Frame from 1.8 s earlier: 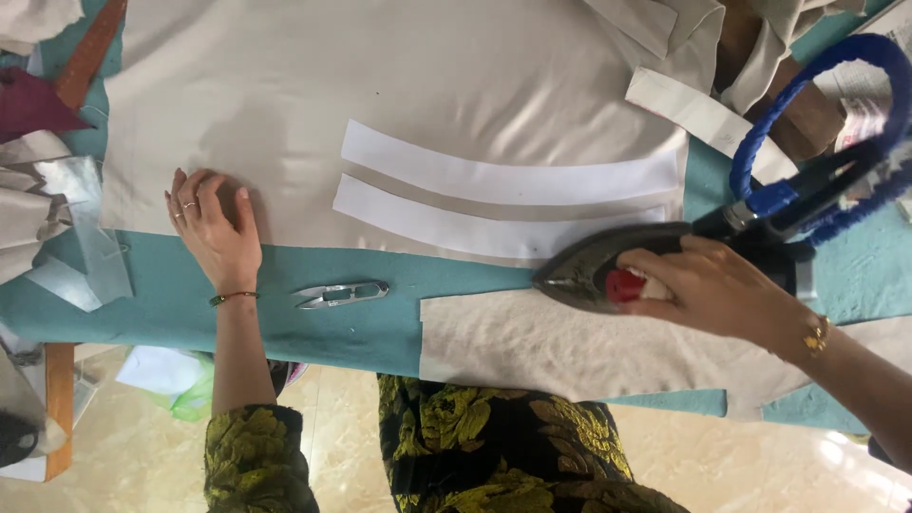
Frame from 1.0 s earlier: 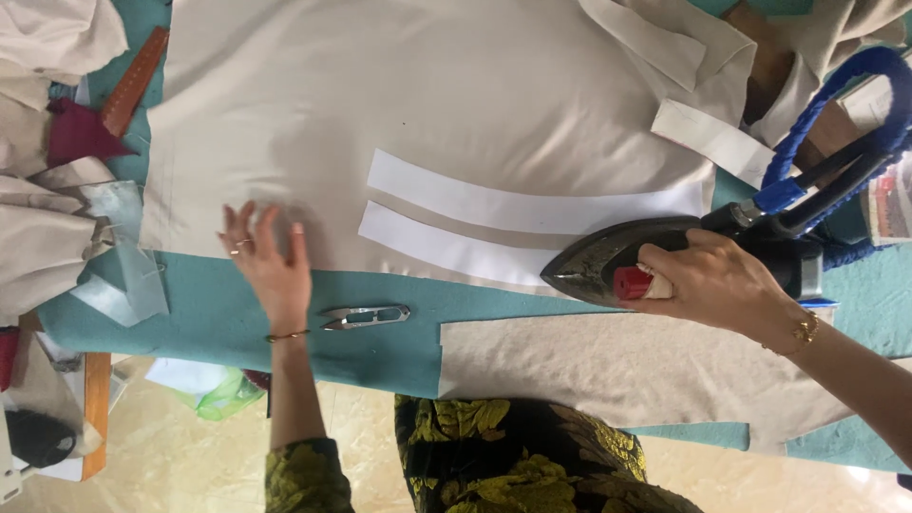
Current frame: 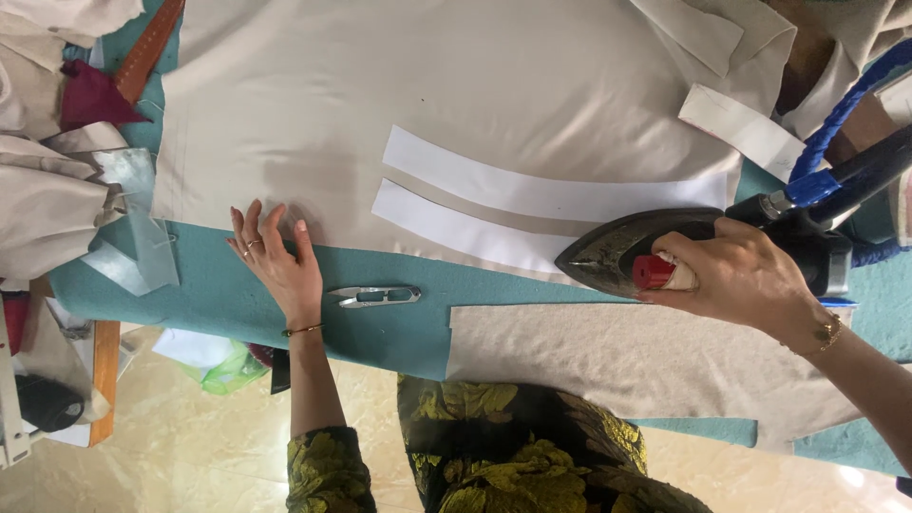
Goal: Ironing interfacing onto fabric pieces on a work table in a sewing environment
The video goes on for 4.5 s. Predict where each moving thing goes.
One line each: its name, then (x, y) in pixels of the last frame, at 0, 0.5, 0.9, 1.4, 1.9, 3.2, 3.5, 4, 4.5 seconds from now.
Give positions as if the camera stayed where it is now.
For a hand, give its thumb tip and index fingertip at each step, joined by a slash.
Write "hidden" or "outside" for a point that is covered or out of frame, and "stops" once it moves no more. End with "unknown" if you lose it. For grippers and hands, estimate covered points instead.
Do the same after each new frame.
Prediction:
steam iron with blue hose: (680, 254) (679, 253) (678, 254) (716, 295) (741, 311) (761, 293) (739, 230) (711, 201) (706, 203)
left hand: (298, 222)/(285, 210) (300, 222)/(288, 210) (301, 221)/(291, 210) (304, 219)/(296, 211) (305, 222)/(296, 211) (698, 188)/(737, 166) (617, 144)/(635, 117) (455, 193)/(440, 147) (428, 211)/(405, 172)
right hand: (641, 294)/(666, 254) (651, 298)/(663, 249) (652, 294)/(662, 249) (675, 340)/(692, 291) (687, 362)/(705, 313) (704, 343)/(721, 284) (682, 273)/(711, 218) (663, 233)/(700, 195) (667, 240)/(706, 196)

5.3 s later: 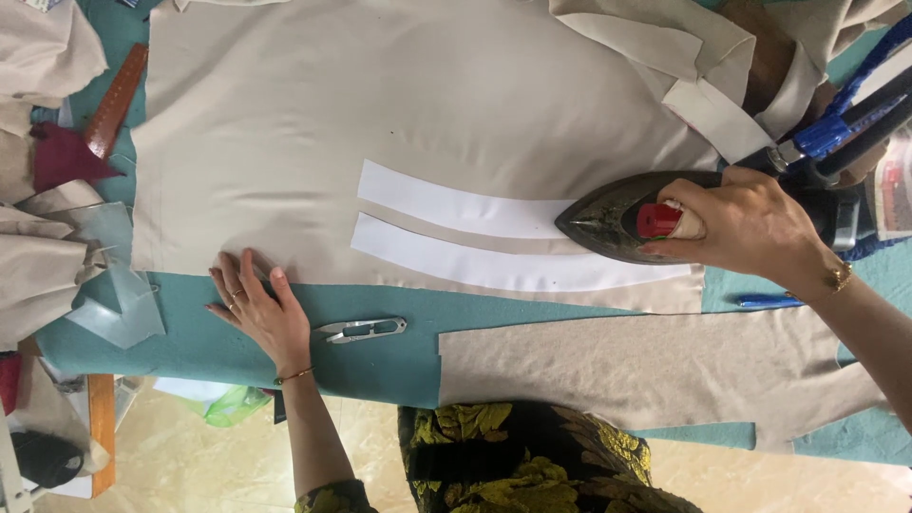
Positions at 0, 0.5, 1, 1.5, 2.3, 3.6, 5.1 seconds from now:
steam iron with blue hose: (684, 217) (682, 218) (691, 223) (691, 301) (497, 219) (478, 233) (471, 221)
left hand: (273, 270)/(248, 251) (271, 272)/(245, 254) (272, 271)/(246, 254) (274, 270)/(246, 254) (279, 267)/(248, 254) (300, 270)/(280, 245) (348, 196)/(336, 170)
right hand: (643, 248)/(672, 205) (651, 253)/(667, 207) (675, 260)/(670, 216) (668, 353)/(659, 289) (455, 217)/(490, 184) (437, 227)/(471, 204) (446, 240)/(461, 201)

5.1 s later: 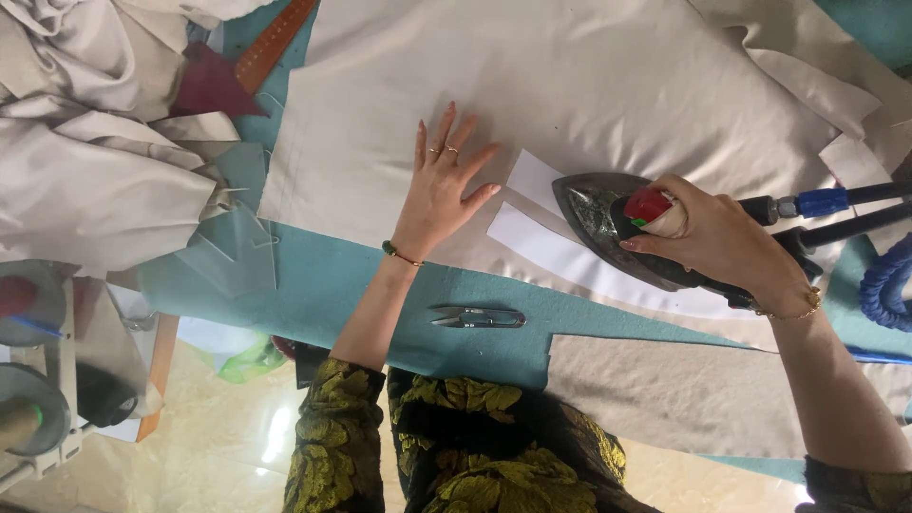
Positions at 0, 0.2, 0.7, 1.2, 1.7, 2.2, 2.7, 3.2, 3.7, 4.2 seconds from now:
steam iron with blue hose: (656, 232) (652, 232) (651, 232) (668, 237) (667, 367) (661, 348) (646, 323) (619, 274) (619, 273) (678, 346)
left hand: (499, 181)/(496, 153) (489, 178)/(491, 148) (487, 165)/(477, 130) (483, 170)/(475, 127) (477, 175)/(471, 128) (506, 225)/(495, 164) (499, 217)/(489, 167) (497, 214)/(488, 170) (495, 211)/(487, 168) (468, 190)/(477, 172)
right hand: (627, 247)/(640, 210) (626, 247)/(643, 211) (625, 242)/(644, 215) (623, 248)/(649, 211) (611, 382)/(630, 329) (613, 375)/(640, 343) (601, 355)/(631, 312) (577, 291)/(614, 270) (575, 301)/(615, 275) (631, 391)/(673, 357)

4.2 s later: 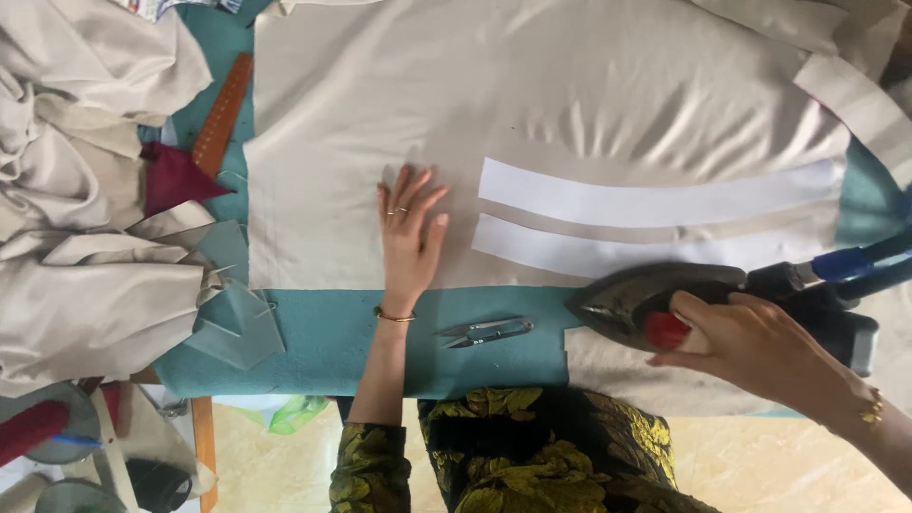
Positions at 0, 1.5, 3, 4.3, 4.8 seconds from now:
steam iron with blue hose: (694, 313) outside outside hidden hidden
long beige fabric offcut: (755, 392) (755, 392) (905, 365) (846, 360) (787, 357)
left hand: (442, 213)/(447, 192) (805, 356)/(810, 300) outside (882, 394)/(910, 359) (624, 338)/(599, 303)
right hand: (657, 371)/(692, 326) outside outside unknown

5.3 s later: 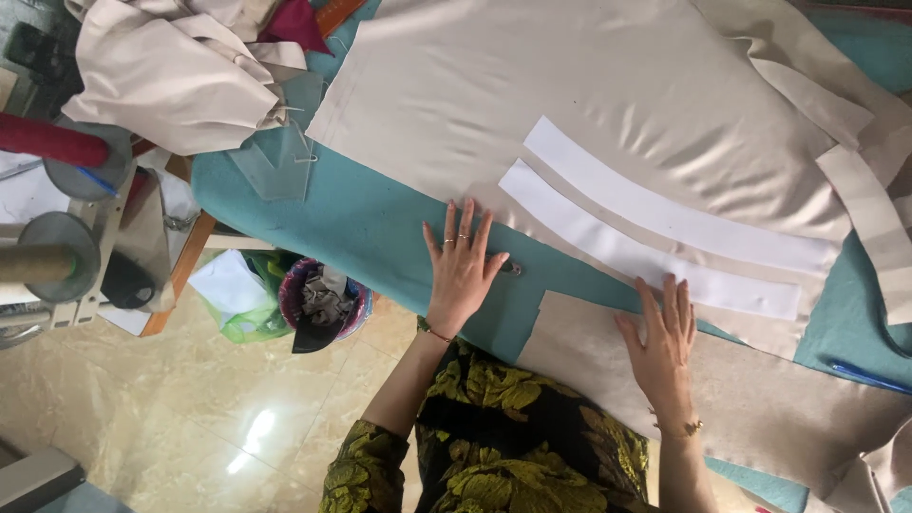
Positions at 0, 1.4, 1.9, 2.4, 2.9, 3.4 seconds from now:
left hand: (508, 255)/(490, 213) (470, 208)/(473, 194) (438, 188)/(452, 184) (472, 105)/(475, 107) (488, 74)/(488, 79) (485, 65)/(486, 70)
right hand: (617, 318)/(638, 282) (771, 347)/(814, 335) (771, 345)/(775, 370) (867, 284)/(870, 281) (858, 254)/(860, 247) (864, 262)/(867, 259)

